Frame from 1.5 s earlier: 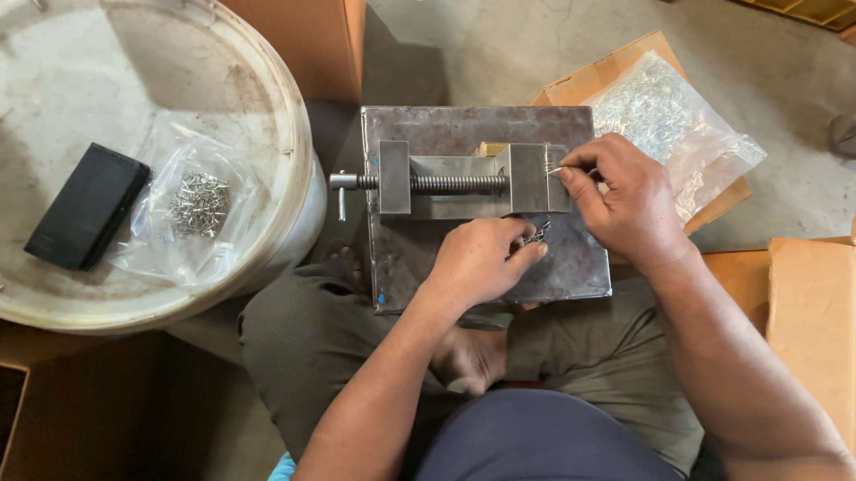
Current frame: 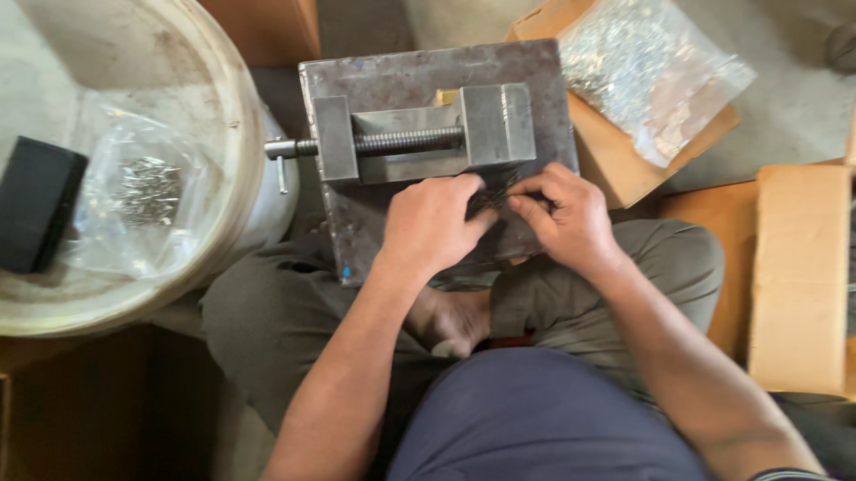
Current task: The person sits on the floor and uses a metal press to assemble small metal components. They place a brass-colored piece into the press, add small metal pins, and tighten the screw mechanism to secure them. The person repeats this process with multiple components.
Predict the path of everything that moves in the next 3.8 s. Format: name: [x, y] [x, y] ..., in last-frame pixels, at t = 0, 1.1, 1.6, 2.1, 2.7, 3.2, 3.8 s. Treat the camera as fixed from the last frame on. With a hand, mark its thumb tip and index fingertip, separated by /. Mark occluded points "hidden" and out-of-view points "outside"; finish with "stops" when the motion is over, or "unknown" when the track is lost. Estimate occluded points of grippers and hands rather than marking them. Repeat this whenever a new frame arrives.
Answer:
small metal pin: [503, 198] [514, 175] [518, 100] [511, 105] [513, 104] hidden hidden
left hand: [491, 220]/[474, 201] [506, 197]/[495, 183] [514, 201]/[495, 194] [513, 202]/[496, 191] [507, 201]/[492, 194] [484, 189]/[477, 178] [463, 232]/[460, 213]
right hand: [514, 203]/[518, 193] [529, 177]/[532, 167] [533, 100]/[538, 90] [526, 107]/[524, 92] [541, 119]/[522, 100] [569, 133]/[574, 113] [485, 224]/[488, 214]

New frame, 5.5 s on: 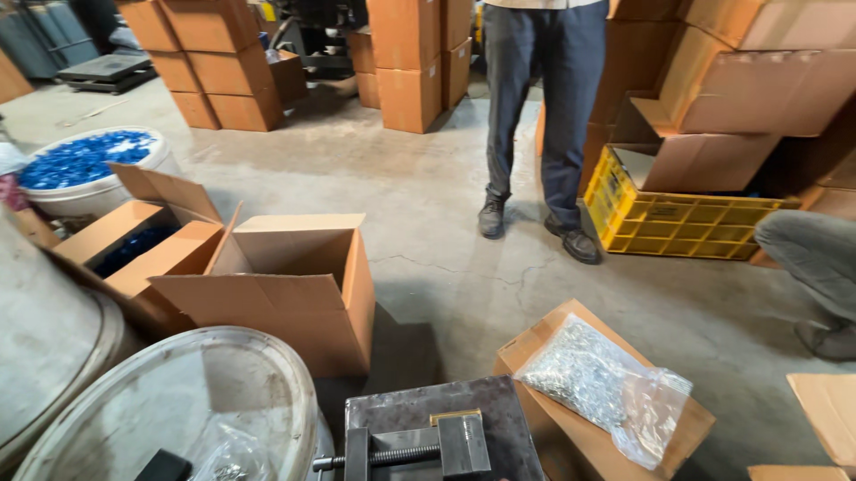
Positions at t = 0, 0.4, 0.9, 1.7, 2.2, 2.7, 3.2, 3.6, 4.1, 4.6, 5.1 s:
threaded vise screw with T-handle: [380, 458] [380, 458] [380, 458] [380, 458] [380, 458] [380, 458] [380, 458] [371, 429] [368, 431] [362, 434] [371, 434]
small metal pin: hidden hidden [477, 473] [463, 469] [461, 437] [458, 405] [460, 404] [463, 370] [458, 371] stops
right hand: [478, 464]/[483, 452] [485, 475]/[490, 461] outside/[493, 476] outside/[471, 476] [466, 439]/[468, 433] [466, 405]/[466, 399] [468, 401]/[469, 397] [472, 368]/[476, 364] [463, 371]/[469, 364] stops

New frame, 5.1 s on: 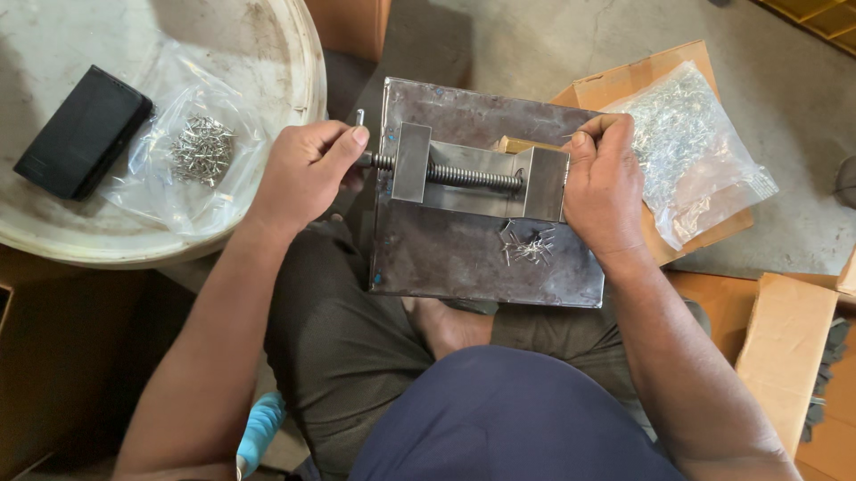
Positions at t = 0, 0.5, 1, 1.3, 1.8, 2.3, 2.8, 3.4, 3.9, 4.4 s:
small metal pin: [567, 135] [567, 136] [575, 134] [575, 134] [575, 134] [574, 134] [575, 134] [593, 129] [588, 153] [578, 163]
left hand: [361, 134]/[363, 159] [359, 133]/[372, 121] [367, 136]/[363, 163] [368, 145]/[359, 179] [368, 145]/[355, 177] [369, 145]/[364, 178] [369, 140]/[367, 182] [361, 181]/[354, 187] [524, 278]/[511, 269] [524, 285]/[510, 273]
right hand: [580, 135]/[589, 132] [582, 136]/[591, 132] [587, 133]/[595, 131] [588, 133]/[596, 131] [588, 134]/[597, 131] [587, 134]/[595, 131] [588, 135]/[595, 131] [603, 133]/[615, 130] [596, 159]/[603, 152] [585, 169]/[593, 158]

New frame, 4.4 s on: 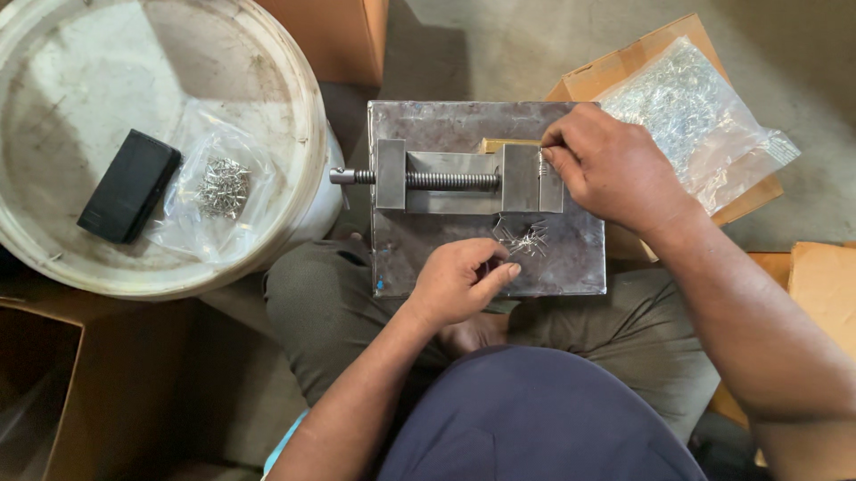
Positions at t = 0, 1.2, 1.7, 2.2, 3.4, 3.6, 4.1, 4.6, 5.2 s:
small metal pin: hidden hidden hidden [529, 245] [502, 277] [503, 276] [514, 260] [563, 143] [549, 149]
left hand: [514, 271]/[501, 263] [484, 235]/[475, 214] [497, 244]/[487, 218] [530, 263]/[519, 237] [475, 228]/[468, 221] [481, 228]/[474, 220] [515, 268]/[510, 266] [515, 263]/[508, 249] [511, 258]/[507, 243]
right hand: [547, 154]/[553, 143] [527, 253]/[528, 238] [522, 244]/[523, 235] [547, 245]/[540, 245] [504, 274]/[504, 259] [507, 271]/[509, 261] [521, 262]/[523, 253] [573, 153]/[577, 144] [560, 154]/[559, 143]

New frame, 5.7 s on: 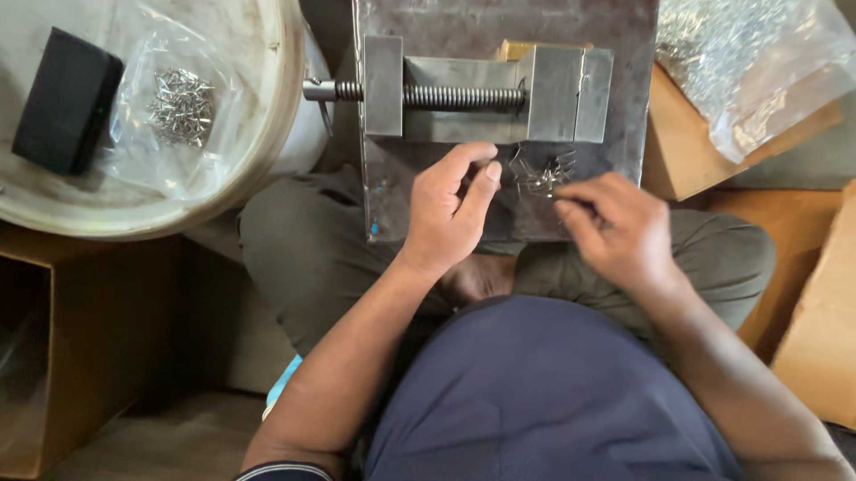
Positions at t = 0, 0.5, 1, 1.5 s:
small metal pin: hidden [553, 190] [551, 195] [538, 203]
left hand: [495, 168]/[494, 153] [500, 164]/[493, 140] [534, 205]/[544, 168] [536, 214]/[524, 211]
right hand: [567, 199]/[569, 187] [564, 200]/[566, 187] [565, 200]/[563, 201] [551, 212]/[553, 197]

